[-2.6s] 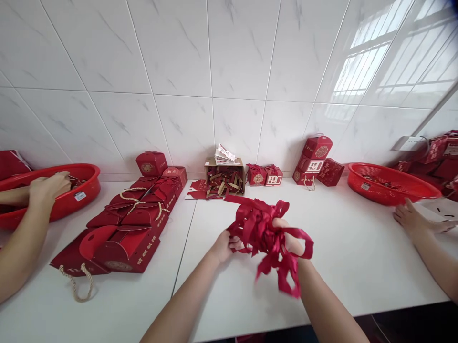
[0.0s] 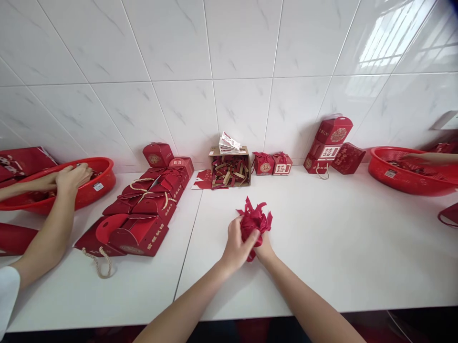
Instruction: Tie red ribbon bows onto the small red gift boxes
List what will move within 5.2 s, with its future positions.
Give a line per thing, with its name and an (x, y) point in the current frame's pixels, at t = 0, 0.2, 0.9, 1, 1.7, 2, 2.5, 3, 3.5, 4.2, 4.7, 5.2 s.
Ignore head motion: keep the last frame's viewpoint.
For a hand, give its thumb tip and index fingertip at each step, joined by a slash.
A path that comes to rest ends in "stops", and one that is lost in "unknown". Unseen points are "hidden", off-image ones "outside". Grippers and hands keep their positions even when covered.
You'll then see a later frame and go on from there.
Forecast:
bundle of red ribbons: (254, 224) (254, 226) (155, 138) (185, 146) (197, 169) (197, 171) (195, 203) (198, 218) (195, 192) (212, 211) (196, 183) (195, 160)
single red ribbon: hidden hidden hidden hidden hidden hidden (208, 243) (230, 266) (262, 232) (291, 219) (283, 218) (279, 219)
left hand: (257, 233)/(248, 221) (268, 255)/(247, 219) (169, 140)/(158, 133) (184, 150)/(175, 145) (206, 199)/(201, 192) (204, 207)/(200, 202) (222, 281)/(221, 259) (212, 240)/(204, 222) (169, 175)/(166, 169) (207, 231)/(208, 194) (191, 175)/(190, 171) (209, 170)/(207, 167)
right hand: (243, 229)/(243, 217) (242, 232)/(240, 217) (230, 230)/(229, 233) (230, 228)/(229, 233) (230, 230)/(230, 233) (232, 231)/(230, 232) (224, 248)/(226, 253) (230, 255)/(228, 259) (265, 219)/(267, 224) (301, 206)/(301, 208) (290, 204)/(290, 203) (287, 202)/(286, 202)

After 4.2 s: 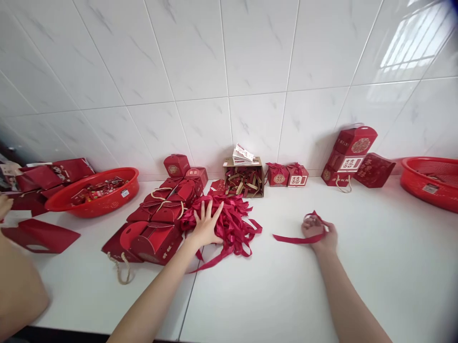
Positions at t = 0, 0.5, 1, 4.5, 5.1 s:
bundle of red ribbons: (225, 222) (210, 194) (210, 172) (210, 179) (210, 179)
single red ribbon: (309, 236) (300, 234) (295, 235) hidden (295, 306)
small red gift box: (157, 242) (157, 242) (157, 242) (245, 289) (252, 288)
left hand: (220, 242)/(221, 204) (206, 185)/(205, 181) (223, 180)/(220, 176) (229, 304)/(236, 267) (247, 285)/(255, 276)
right hand: (320, 222)/(320, 224) (308, 219)/(307, 218) (304, 216)/(302, 217) unknown

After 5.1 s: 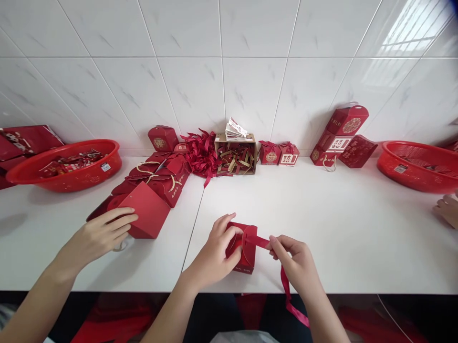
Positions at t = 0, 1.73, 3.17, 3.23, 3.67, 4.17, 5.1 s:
single red ribbon: (279, 259) (287, 258) (234, 261) (235, 261) (235, 239) (246, 245) (241, 243)
small red gift box: (242, 248) (237, 247) (232, 252) (233, 252) (237, 248) stops
left hand: (237, 246)/(244, 239) (217, 244)/(218, 239) (218, 227)/(216, 237) (215, 228)/(212, 238) (191, 230)/(189, 228) (224, 234)/(219, 244) (228, 233)/(220, 247)
right hand: (270, 236)/(269, 255) (340, 251)/(324, 255) (226, 238)/(228, 248) (232, 232)/(234, 238) (264, 243)/(266, 245) (255, 250)/(268, 257) (255, 239)/(275, 244)

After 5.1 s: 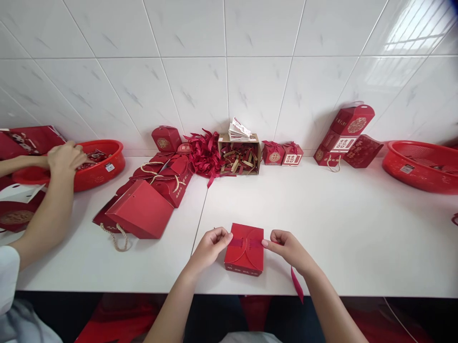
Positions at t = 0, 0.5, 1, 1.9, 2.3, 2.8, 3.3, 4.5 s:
single red ribbon: (247, 244) (249, 248) (250, 246) (249, 246) (250, 242) (249, 241) (249, 237) (262, 196)
right hand: (261, 240)/(282, 245) (264, 239)/(276, 247) (265, 243)/(278, 249) (264, 243)/(273, 249) (287, 237)/(284, 237) (281, 242)/(272, 259) (306, 231)/(304, 231) (270, 195)/(260, 195)

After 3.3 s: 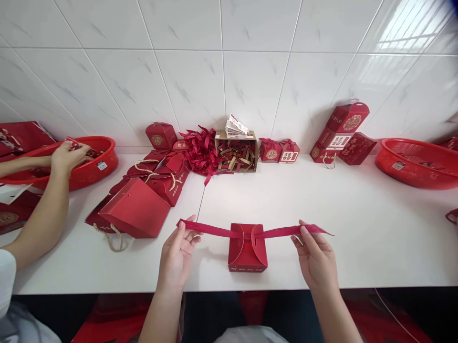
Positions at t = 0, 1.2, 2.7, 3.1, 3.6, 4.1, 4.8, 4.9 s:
single red ribbon: (248, 234) (261, 194) (247, 237) (246, 238) (246, 238) (245, 238) (246, 239) (247, 242)
left hand: (185, 221)/(193, 214) (251, 200)/(248, 174) (197, 242)/(197, 233) (236, 241)/(232, 224) (237, 242)/(222, 253) (238, 243)/(221, 253) (218, 237)/(219, 243) (224, 253)/(225, 258)
right hand: (303, 228)/(301, 228) (269, 193)/(259, 193) (307, 239)/(308, 229) (257, 247)/(253, 227) (257, 245)/(254, 241) (259, 243)/(254, 243) (275, 246)/(278, 261) (274, 247)/(274, 259)

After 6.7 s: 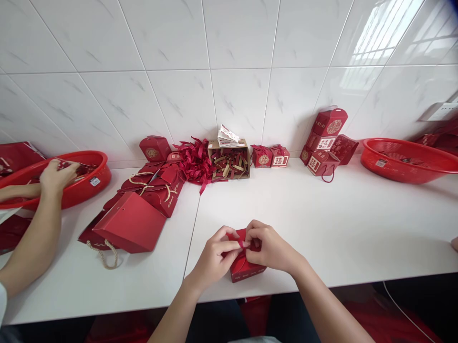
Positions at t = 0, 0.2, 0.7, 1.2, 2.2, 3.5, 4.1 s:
single red ribbon: (243, 245) (243, 247) (242, 246) (241, 243) (262, 222) (294, 152) (291, 149)
small red gift box: (246, 256) (246, 256) (242, 254) (241, 252) (259, 231) (293, 158) (290, 155)
left hand: (237, 247)/(247, 253) (234, 245)/(241, 248) (234, 242)/(231, 255) (219, 232)/(221, 239) (222, 219)/(215, 208) (242, 214)/(236, 202) (242, 215)/(236, 205)
right hand: (250, 253)/(251, 255) (255, 249)/(257, 255) (258, 239)/(259, 245) (264, 251)/(265, 260) (264, 248)/(272, 219) (286, 162)/(303, 156) (282, 163)/(295, 157)

